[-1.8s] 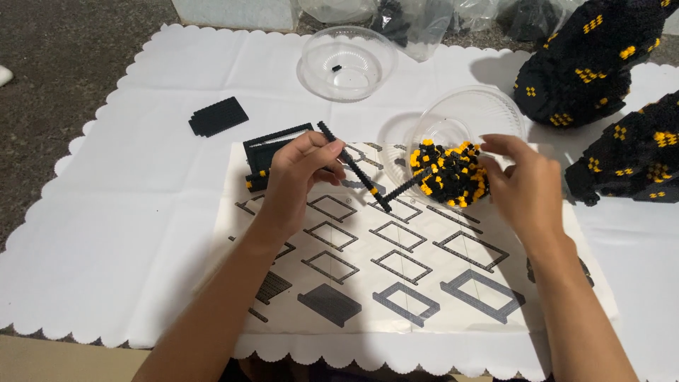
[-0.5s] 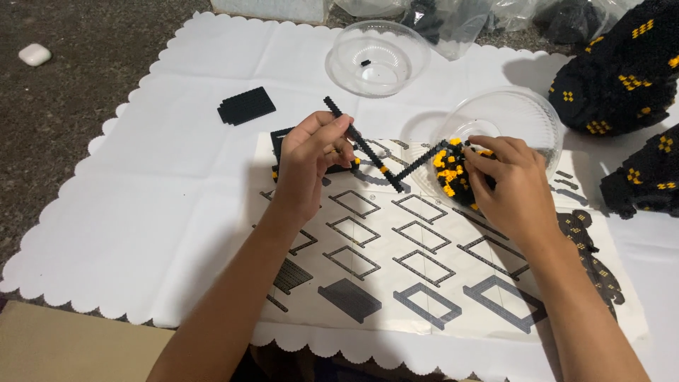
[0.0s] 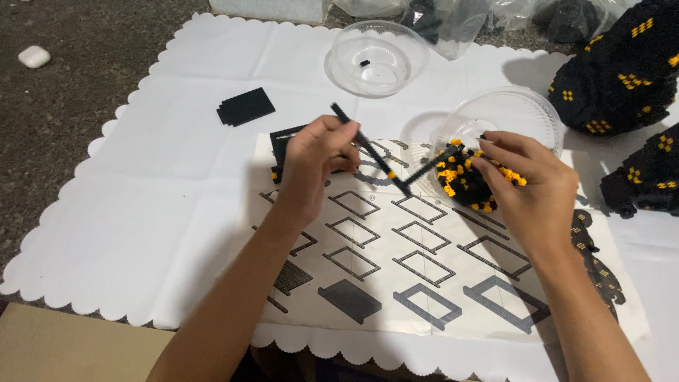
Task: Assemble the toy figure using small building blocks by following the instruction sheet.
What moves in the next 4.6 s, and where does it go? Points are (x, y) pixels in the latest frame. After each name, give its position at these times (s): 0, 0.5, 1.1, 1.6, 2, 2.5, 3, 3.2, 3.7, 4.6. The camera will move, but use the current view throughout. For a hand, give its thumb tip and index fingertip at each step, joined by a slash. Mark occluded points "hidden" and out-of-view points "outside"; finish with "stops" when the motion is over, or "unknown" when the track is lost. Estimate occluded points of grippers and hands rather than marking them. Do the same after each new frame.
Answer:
L-shaped black and yellow block strip: (384, 167) (443, 191) (458, 187) (453, 184) (451, 187) (460, 178) (461, 182) (464, 181) (464, 185) (458, 186)
tiny black block: (476, 155) hidden hidden hidden hidden (339, 118) (367, 144) (371, 150) (394, 177) (402, 192)
left hand: (354, 127)/(347, 143) (409, 178)/(403, 181) (415, 190)/(414, 177) (410, 190)/(412, 179) (400, 206)/(414, 191) (330, 120)/(348, 109) (359, 148)/(374, 139) (366, 155)/(379, 143) (390, 179)/(399, 170) (401, 195)/(406, 181)
right hand: (477, 158)/(480, 143) (403, 204)/(401, 185) (438, 180)/(417, 185) (442, 181)/(412, 190) (452, 186)/(413, 194) (433, 196)/(429, 175) (430, 198)/(434, 178) (433, 196)/(436, 176) (427, 197)/(420, 188) (418, 206)/(419, 185)

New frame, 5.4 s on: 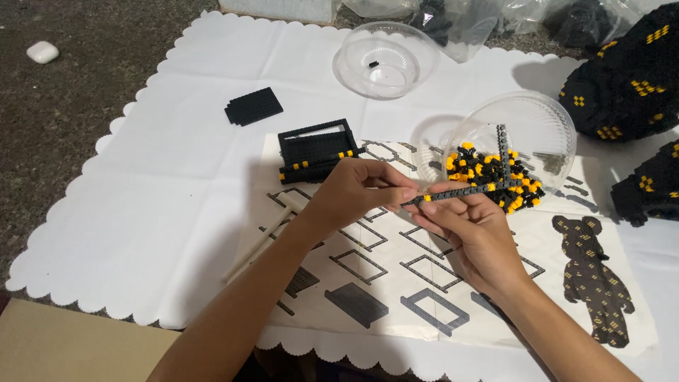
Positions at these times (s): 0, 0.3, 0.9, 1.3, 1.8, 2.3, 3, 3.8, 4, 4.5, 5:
L-shaped black and yellow block strip: (470, 191) (470, 191) (469, 195) (470, 203) (466, 199) (444, 209) (381, 244) (383, 247) (385, 245) (387, 245) (411, 213)
small white mallet: (263, 239) (263, 239) (263, 239) hidden hidden hidden (272, 224) (306, 250) (309, 251) (315, 253) (257, 213)
left hand: (412, 198)/(416, 185) (415, 199)/(418, 186) (410, 203)/(414, 190) (406, 205)/(410, 191) (402, 212)/(404, 192) (356, 216)/(363, 203) (278, 224)/(277, 210) (313, 244)/(332, 230) (314, 244)/(331, 225) (327, 243)/(333, 249) (265, 215)/(279, 211)
right hand: (425, 208)/(426, 189) (424, 208)/(426, 190) (422, 211)/(424, 192) (419, 217)/(421, 200) (419, 217)/(421, 201) (437, 212)/(429, 181) (383, 250)/(371, 245) (384, 251)/(374, 240) (384, 250)/(374, 239) (383, 248)/(375, 240) (423, 223)/(410, 218)

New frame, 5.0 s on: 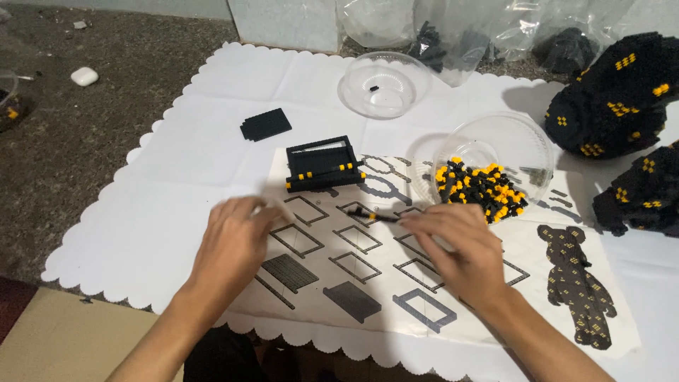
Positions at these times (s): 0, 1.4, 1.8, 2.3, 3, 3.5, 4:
L-shaped black and yellow block strip: (401, 221) (397, 147) (400, 161) (407, 190) (400, 189) (399, 187) (392, 178)
small white mallet: (265, 215) (230, 245) stops
left hand: (272, 221)/(284, 218) (350, 151)/(359, 131) (357, 166)/(360, 144) (366, 181)/(373, 157) (365, 177)/(368, 156) (368, 178)/(373, 164) (358, 166)/(364, 152)
right hand: (412, 230)/(400, 225) (485, 180)/(491, 166) (486, 182)/(483, 173) (514, 179)/(505, 165) (469, 187)/(469, 185) (468, 188)/(463, 179) (469, 190)/(464, 182)

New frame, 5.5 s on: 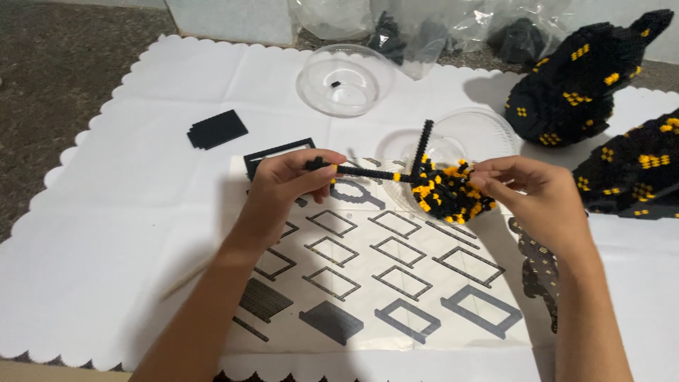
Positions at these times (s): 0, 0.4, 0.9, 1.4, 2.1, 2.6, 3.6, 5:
L-shaped black and yellow block strip: (382, 175) (380, 175) (375, 170) (369, 169) (368, 168) (369, 169) (368, 168) (372, 173)
left hand: (333, 171)/(343, 163) (331, 170)/(344, 164) (322, 165)/(337, 162) (313, 164)/(330, 159) (313, 163)/(329, 158) (314, 163)/(330, 158) (316, 161)/(329, 157) (321, 166)/(332, 160)
right hand: (477, 179)/(475, 172) (524, 154)/(524, 156) (497, 175)/(496, 173) (495, 176)/(498, 166) (486, 165)/(496, 159) (456, 208)/(455, 190) (502, 201)/(473, 191) (477, 191)/(480, 186)

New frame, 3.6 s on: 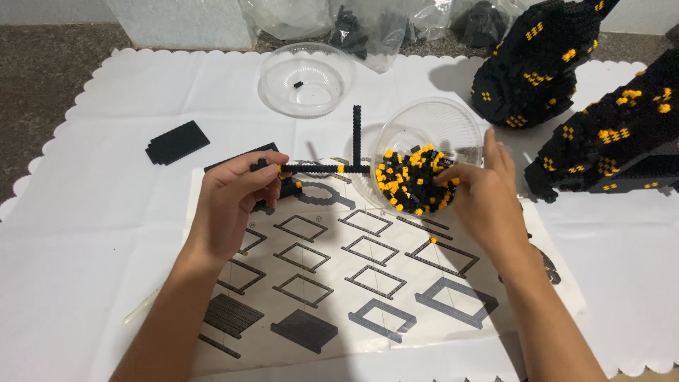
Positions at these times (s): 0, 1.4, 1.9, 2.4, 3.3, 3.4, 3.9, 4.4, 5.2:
L-shaped black and yellow block strip: (327, 169) (332, 173) (340, 165) (372, 207) (417, 192) (419, 191) (423, 190) (429, 190) (414, 193)
short black block: hidden (435, 181) (426, 158) (331, 253) (320, 248) (322, 248) (264, 150) (258, 145) (292, 172)
left hand: (271, 167)/(287, 161) (277, 171)/(290, 163) (286, 180)/(293, 166) (327, 208)/(330, 194) (338, 248)/(333, 238) (334, 260)/(333, 241) (253, 153)/(261, 143) (251, 151)/(264, 136) (297, 177)/(301, 167)
right hand: (467, 188)/(438, 181) (441, 180)/(445, 175) (431, 157)/(434, 156) (343, 229)/(341, 215) (376, 205)/(378, 193) (378, 207)/(378, 193) (381, 204)/(388, 192) (384, 198)/(391, 190) (368, 218)/(378, 187)

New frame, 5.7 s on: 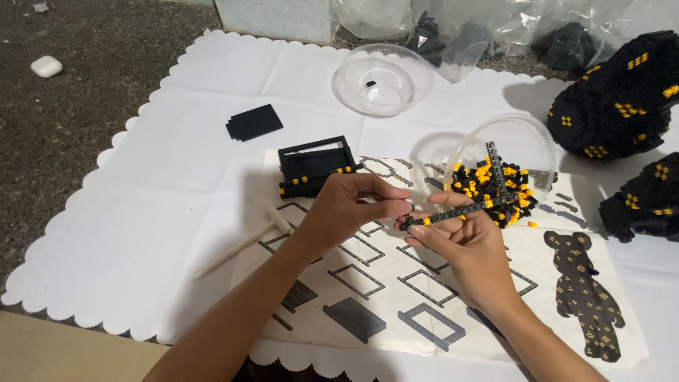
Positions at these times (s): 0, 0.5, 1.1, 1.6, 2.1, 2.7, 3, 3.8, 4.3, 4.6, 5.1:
L-shaped black and yellow block strip: (467, 210) (465, 211) (465, 211) (466, 211) (464, 212) (400, 254) (395, 257) (383, 252) (384, 252) (385, 250) (382, 246)
small white mallet: (243, 244) (243, 244) (243, 244) (243, 244) (243, 244) (243, 244) (260, 245) (318, 247) (317, 249) (317, 254) (316, 248)
short black block: (408, 208) (409, 210) (409, 211) (411, 210) (410, 210) (351, 247) (347, 248) (339, 250) hidden hidden hidden
left hand: (405, 212)/(405, 196) (407, 213)/(408, 200) (406, 211)/(408, 198) (407, 211)/(407, 198) (406, 211)/(406, 200) (355, 229)/(353, 223) (313, 204)/(308, 200) (332, 246)/(333, 242) (336, 241)/(340, 245) (329, 251)/(331, 245) (320, 241)/(333, 237)
right hand: (419, 231)/(431, 201) (419, 231)/(432, 202) (412, 233)/(424, 202) (413, 234)/(424, 204) (414, 235)/(426, 204) (419, 220)/(420, 212) (420, 225)/(430, 211) (385, 254)/(371, 252) (385, 256)/(374, 256) (381, 256)/(376, 251) (388, 243)/(402, 207)

